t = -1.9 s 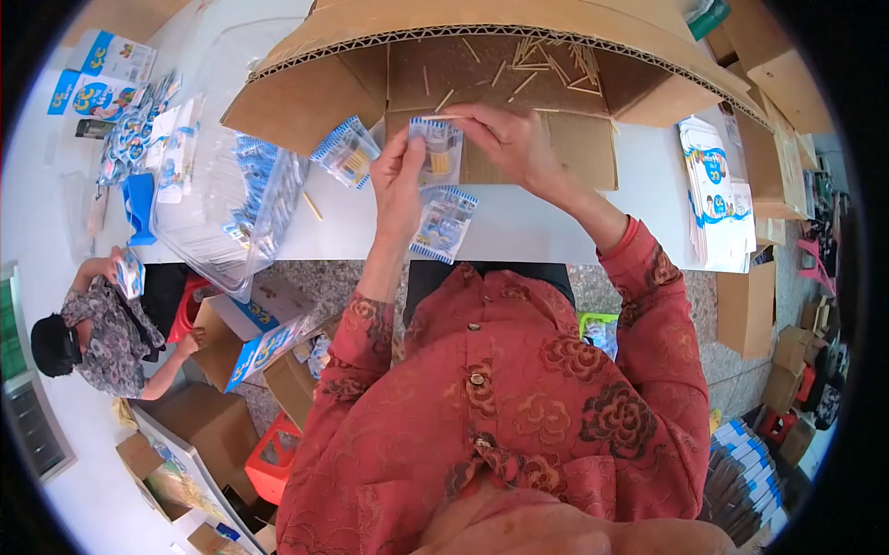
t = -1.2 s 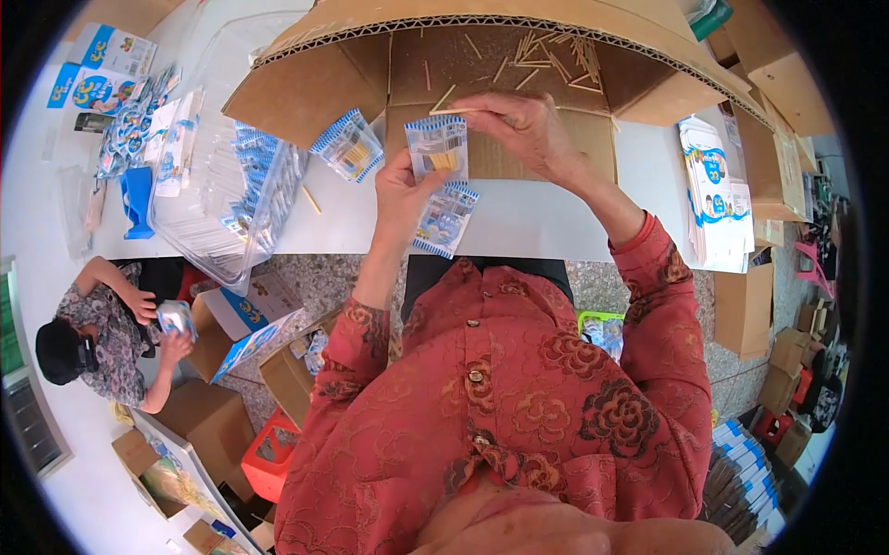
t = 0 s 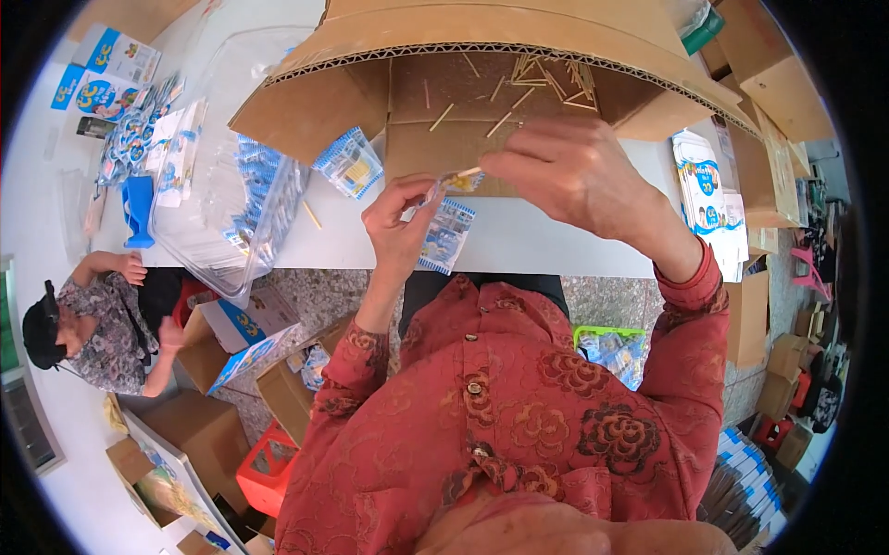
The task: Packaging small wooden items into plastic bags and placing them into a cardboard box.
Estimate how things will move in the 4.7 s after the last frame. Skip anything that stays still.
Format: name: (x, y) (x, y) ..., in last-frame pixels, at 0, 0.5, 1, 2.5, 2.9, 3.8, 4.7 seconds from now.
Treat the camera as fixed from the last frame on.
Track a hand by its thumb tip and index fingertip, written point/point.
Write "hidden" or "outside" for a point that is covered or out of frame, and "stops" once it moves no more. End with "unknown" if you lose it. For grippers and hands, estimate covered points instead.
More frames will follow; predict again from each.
clear plastic bag with blue striped edges: (453, 186) (439, 194) (403, 181) (430, 185) (423, 197) (356, 175) (353, 172)
left hand: (435, 194)/(431, 185) (438, 199)/(432, 186) (407, 199)/(400, 190) (433, 209)/(427, 200) (424, 212)/(419, 201) (370, 197)/(364, 193) (433, 246)/(412, 226)
right hand: (519, 175)/(498, 158) (487, 182)/(438, 161) (505, 119)/(489, 108) (456, 184)/(431, 154) (462, 186)/(443, 175) (433, 218)/(409, 195) (457, 224)/(456, 198)

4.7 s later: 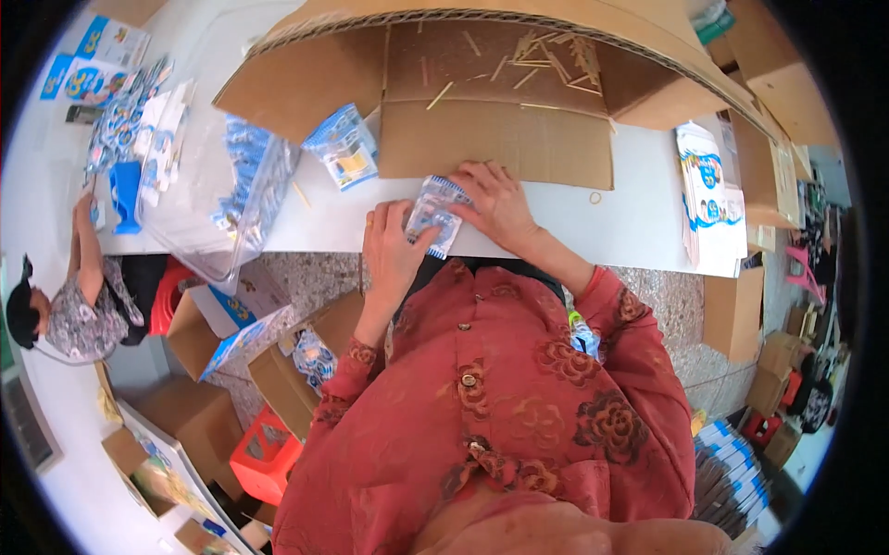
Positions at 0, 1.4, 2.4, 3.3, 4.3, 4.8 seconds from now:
clear plastic bag with blue striped edges: (436, 215) (443, 208) (473, 198) (467, 195) (469, 201) (474, 214)
left hand: (429, 229)/(407, 208) (435, 213)/(423, 213) (457, 202)/(448, 193) (465, 219)/(457, 217) (466, 218)/(448, 224) (469, 229)/(458, 229)
right hand: (454, 207)/(454, 180) (462, 196)/(462, 185) (487, 174)/(485, 166) (501, 196)/(494, 167) (506, 219)/(497, 202) (499, 229)/(503, 219)

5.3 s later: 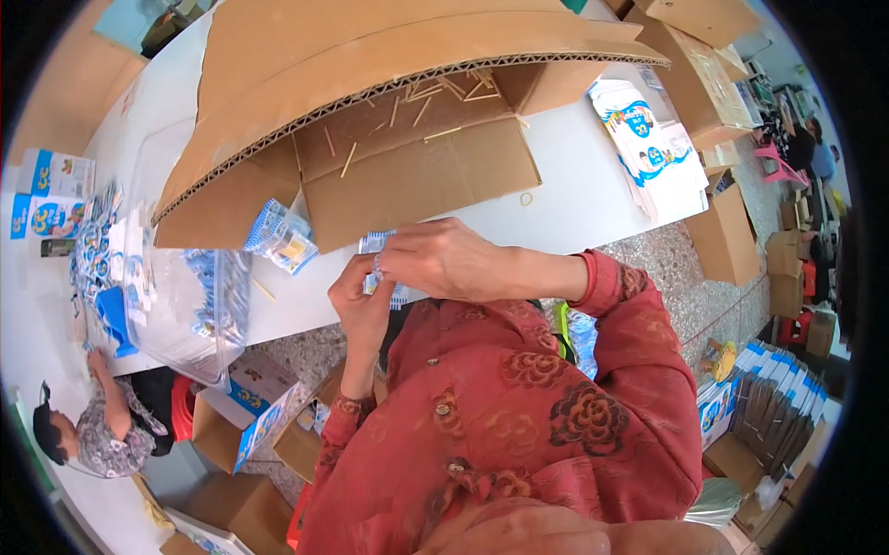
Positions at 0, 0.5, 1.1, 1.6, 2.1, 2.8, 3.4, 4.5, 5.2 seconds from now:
clear plastic bag with blue striped edges: (375, 273) (334, 264) (339, 266) (339, 266) (340, 263) (341, 261) (346, 254) (352, 249) (358, 230)
left hand: (392, 269)/(384, 263) (331, 267)/(325, 259) (338, 273)/(331, 265) (337, 274)/(331, 281) (339, 271)/(331, 279) (342, 267)/(336, 273) (340, 267)/(335, 265) (354, 257)/(349, 262) (355, 249)/(349, 246)
right hand: (399, 272)/(393, 265) (461, 95)/(460, 80) (439, 87)/(440, 77) (451, 122)/(454, 115) (460, 73)/(462, 72) (458, 95)/(453, 90) (465, 91)/(457, 83) (457, 106)/(444, 97) (456, 54)/(436, 63)

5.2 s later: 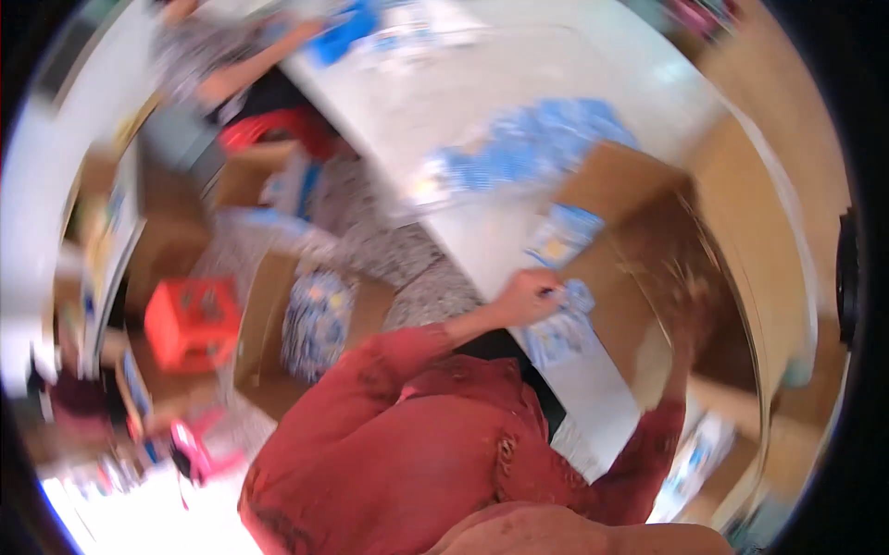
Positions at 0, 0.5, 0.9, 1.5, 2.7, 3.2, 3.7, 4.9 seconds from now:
clear plastic bag with blue striped edges: (574, 297) (550, 285) (610, 329) (615, 340) (632, 306) (630, 307) (631, 311) (644, 317)
bunch of small wooden sticks: (690, 284) (688, 319) (710, 365) (684, 357) (679, 307) (678, 307) (673, 318) (638, 322)
left hand: (556, 299)/(555, 293) (534, 278)/(539, 269) (587, 318)/(585, 308) (593, 329)/(591, 321) (613, 302)/(608, 297) (610, 302)/(608, 299) (611, 305)/(607, 301) (615, 310)/(623, 302)
right hand: (704, 305)/(692, 289) (682, 307)/(680, 302) (685, 344)/(674, 334) (652, 342)/(643, 338) (656, 296)/(649, 279) (665, 290)/(656, 274) (663, 301)/(657, 280) (651, 318)/(652, 298)

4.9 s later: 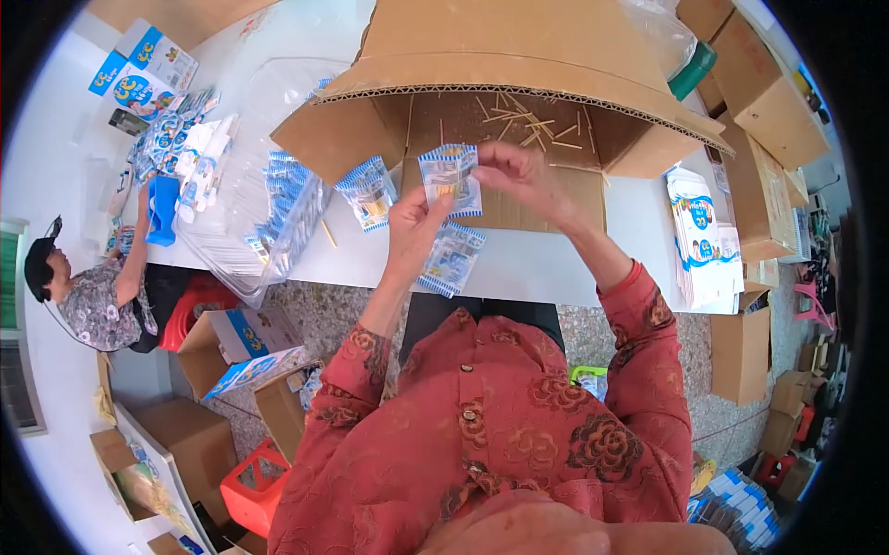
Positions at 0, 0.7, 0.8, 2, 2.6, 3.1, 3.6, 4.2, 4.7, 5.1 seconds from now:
clear plastic bag with blue striped edges: (450, 180) (456, 186) (452, 188) (374, 211) stops
clear plastic bag with blue striped edges: (450, 259) (450, 259) (450, 259) (450, 259) (447, 256) (449, 257) (462, 245) (457, 234) (457, 230) (446, 237)
bunch of small wooden sticks: (447, 189) (451, 200) (449, 202) (377, 221) stops
left hand: (446, 198)/(453, 185) (448, 209)/(444, 202) (447, 211)/(443, 203) (370, 230)/(360, 225) (437, 269)/(417, 245) (445, 271)/(423, 246) (453, 261)/(444, 250) (444, 255)/(441, 258) stops
right hand: (476, 170)/(464, 156) (460, 202)/(452, 186) (459, 203)/(450, 188) (396, 218)/(402, 208) (474, 252)/(473, 224) (468, 250)/(472, 237) (478, 235)/(481, 230) (468, 228)/(469, 220) (465, 241)/(459, 218) (470, 235)/(466, 214)

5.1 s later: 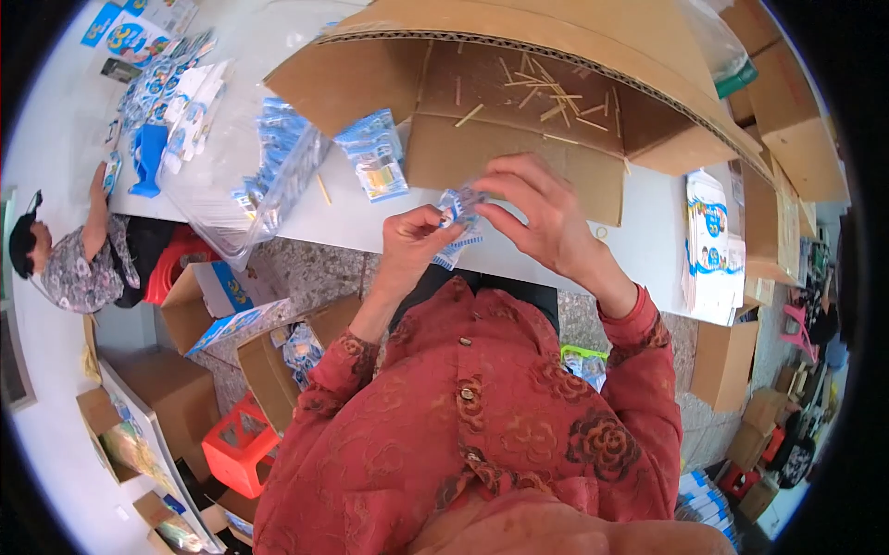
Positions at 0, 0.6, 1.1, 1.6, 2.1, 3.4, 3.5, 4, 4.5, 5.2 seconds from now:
clear plastic bag with blue striped edges: (460, 208) (483, 214) (489, 210) (490, 211) (484, 197) (415, 196) (409, 202) (397, 218) (404, 207) (415, 194)
left hand: (456, 228)/(450, 233) (474, 233)/(465, 236) (481, 233)/(471, 233) (488, 232)/(470, 229) (487, 213)/(477, 204) (410, 208)/(407, 207) (410, 212)/(408, 207) (410, 218)/(405, 216) (407, 216)/(404, 203) (413, 207)/(410, 200)
right hand: (486, 210)/(487, 187) (496, 221)/(492, 204) (499, 218)/(497, 206) (489, 226)/(497, 213) (484, 204)/(493, 201) (582, 120)/(580, 97) (593, 130)/(591, 107) (604, 182)/(602, 160) (608, 168)/(603, 152) (580, 121)/(572, 114)

